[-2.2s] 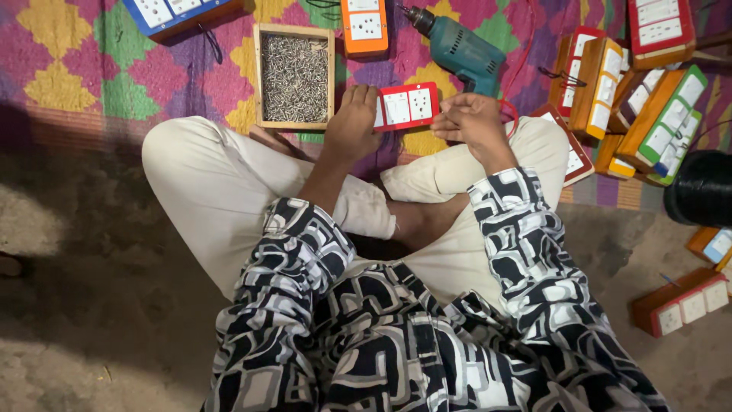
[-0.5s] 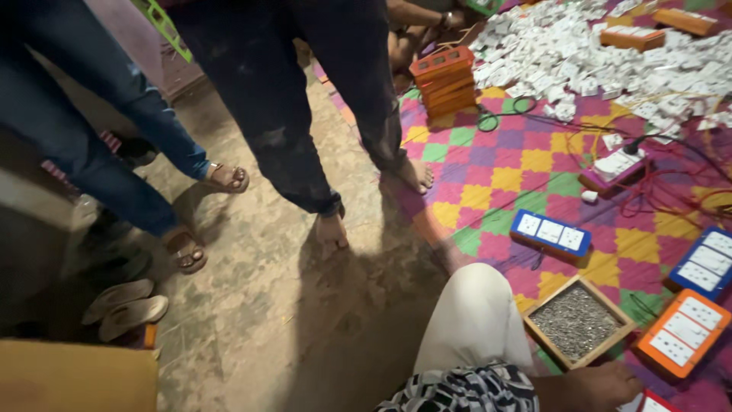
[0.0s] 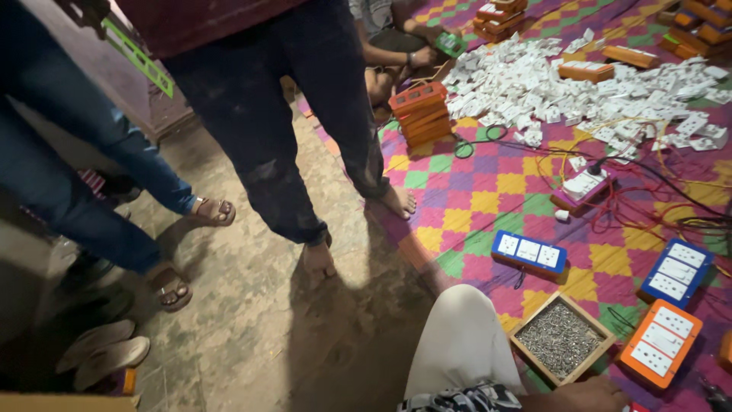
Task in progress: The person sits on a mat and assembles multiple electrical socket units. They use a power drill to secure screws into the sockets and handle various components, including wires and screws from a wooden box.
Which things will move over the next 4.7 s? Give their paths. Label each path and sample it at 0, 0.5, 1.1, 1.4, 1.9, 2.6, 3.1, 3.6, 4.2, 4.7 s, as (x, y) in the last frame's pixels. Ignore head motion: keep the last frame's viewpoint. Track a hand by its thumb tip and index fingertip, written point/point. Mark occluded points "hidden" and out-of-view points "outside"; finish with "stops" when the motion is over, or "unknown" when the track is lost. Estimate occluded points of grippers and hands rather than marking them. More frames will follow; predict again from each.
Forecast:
red socket box: (638, 407) outside outside outside outside outside outside outside outside outside
left hand: outside/(638, 400) outside/(638, 406) outside/(624, 400) outside/(639, 407) outside/(655, 394) outside outside outside outside outside

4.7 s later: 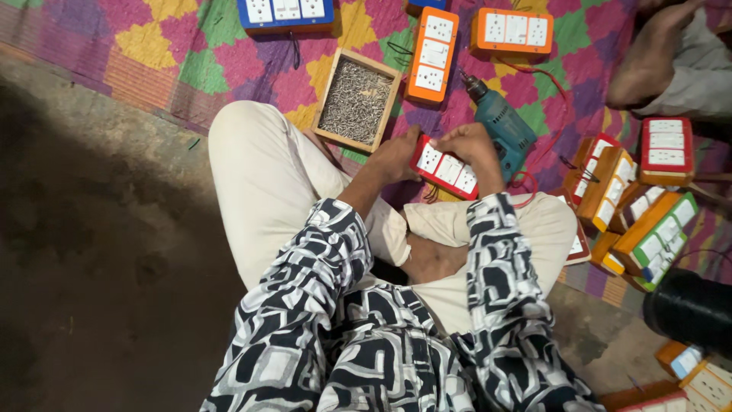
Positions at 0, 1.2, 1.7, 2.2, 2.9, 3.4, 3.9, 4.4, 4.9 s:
red socket box: (447, 168) (445, 166) (447, 160) (446, 167) (443, 168) (444, 165) (430, 142) (425, 139) (422, 137)
left hand: (418, 181)/(417, 126) (414, 176)/(417, 130) (417, 172)/(421, 131) (405, 170)/(417, 130) (407, 172)/(418, 128) (413, 167)/(418, 148) (405, 159)/(412, 121) (412, 154)/(412, 141) (413, 163)/(414, 155)
right hand: (426, 140)/(440, 141) (461, 149)/(452, 145) (425, 163)/(428, 163) (418, 176)/(422, 174) (418, 175)/(421, 172) (412, 185)/(413, 181) (399, 158)/(399, 149) (420, 135)/(418, 131) (424, 132)/(423, 129)

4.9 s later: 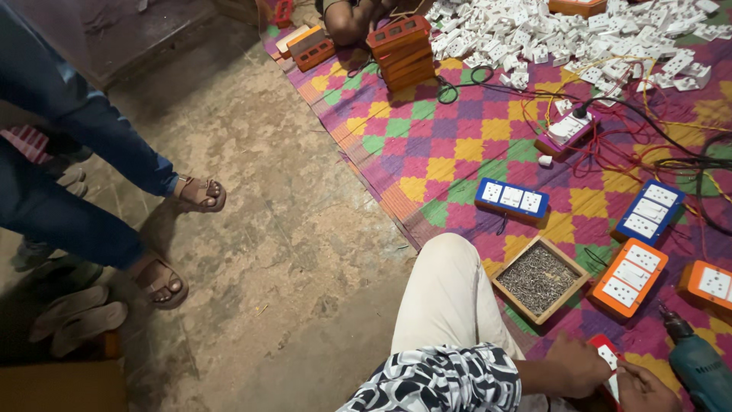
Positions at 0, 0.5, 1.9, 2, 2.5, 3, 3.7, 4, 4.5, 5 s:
red socket box: (609, 364) (610, 375) (611, 404) stops
left hand: (588, 384)/(592, 378) (595, 380)/(603, 378) (574, 384)/(567, 375) (573, 380)/(563, 373) (573, 389)/(584, 382) (610, 363)/(596, 351) (601, 362)/(624, 373) (606, 362)/(595, 351) (598, 361)/(605, 357) (599, 358)/(593, 352)
right hand: (615, 358)/(614, 355) (618, 369)/(622, 365) outside outside outside outside outside outside outside outside

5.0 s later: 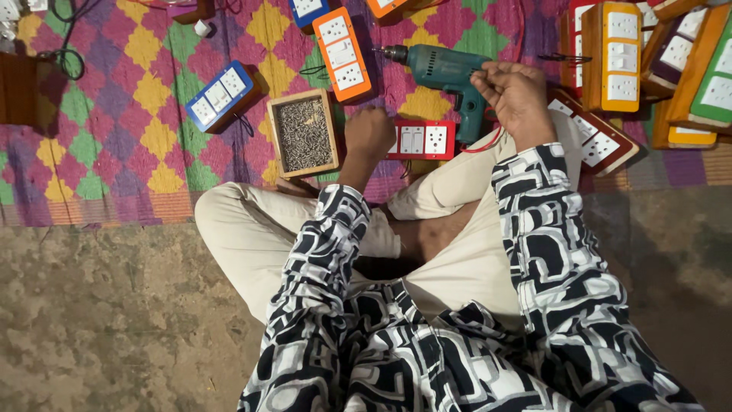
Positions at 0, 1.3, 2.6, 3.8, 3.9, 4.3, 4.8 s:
red socket box: (411, 140) (408, 141) (430, 24) outside stops
yellow socket box: (620, 57) (620, 57) (620, 57) (629, 45) (618, 20) (370, 150) (388, 145)
left hand: (387, 121)/(382, 121) (390, 117)/(378, 119) (419, 63)/(408, 11) (623, 27)/(608, 26) outside (356, 142)/(358, 139) (377, 141)/(365, 139)
right hand: (492, 72)/(487, 65) (487, 73)/(481, 68) (494, 73)/(488, 68) (460, 75)/(457, 81) (459, 85)/(457, 90) (456, 79)/(450, 86) (424, 108)/(418, 100)

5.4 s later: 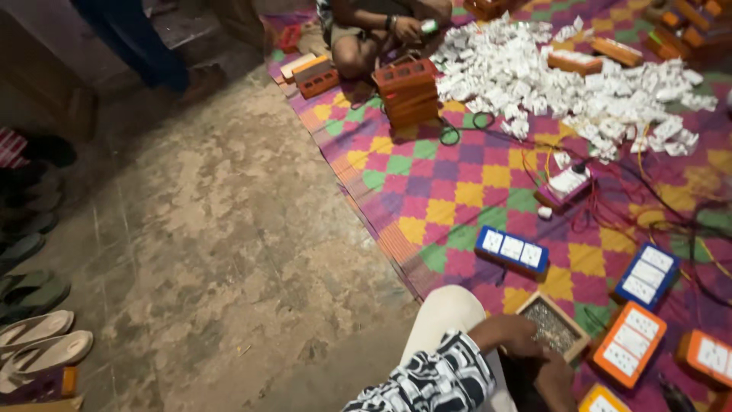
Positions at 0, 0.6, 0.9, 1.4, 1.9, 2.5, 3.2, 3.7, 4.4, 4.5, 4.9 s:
yellow socket box: (603, 402) (603, 402) (603, 402) (603, 402) outside outside outside outside outside stops
left hand: (552, 356)/(531, 347) (553, 334)/(537, 327) (549, 329)/(535, 319) (561, 339)/(551, 325) outside outside/(610, 409) outside/(608, 410) outside/(609, 411) outside outside/(616, 411) outside/(617, 403)
right hand: (525, 343)/(526, 340) (542, 323)/(536, 328) (543, 328)/(536, 319) (646, 393)/(627, 374) outside outside outside outside outside outside outside

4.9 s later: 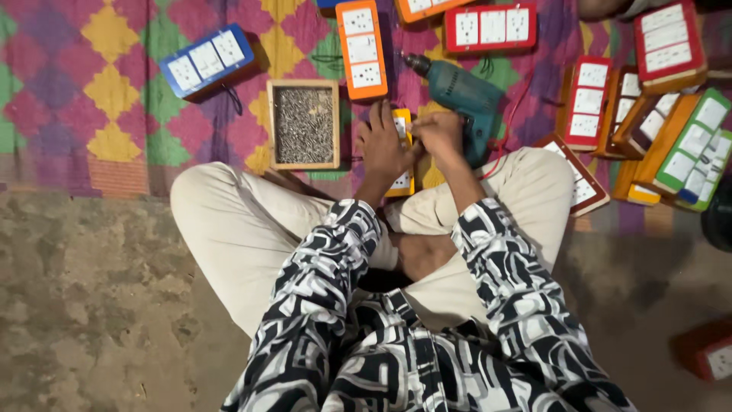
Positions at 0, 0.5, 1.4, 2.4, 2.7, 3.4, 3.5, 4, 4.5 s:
yellow socket box: (399, 152) (397, 143) (411, 124) (404, 124) (405, 124) (405, 122) (405, 122) (409, 123) (411, 126)
left hand: (420, 150)/(383, 102) (410, 197)/(381, 155) (417, 170)/(388, 139) (420, 166)/(387, 141) (419, 169)/(386, 142) (420, 170)/(379, 130) (409, 172)/(381, 130) (404, 164)/(397, 140) (427, 140)/(424, 128)
right hand: (406, 123)/(410, 123) (455, 132)/(447, 126) (426, 148)/(424, 149) (413, 148)/(428, 156) (413, 146)/(421, 153) (421, 145)/(423, 146) (432, 136)/(428, 136) (449, 120)/(450, 119) (430, 117)/(428, 122)

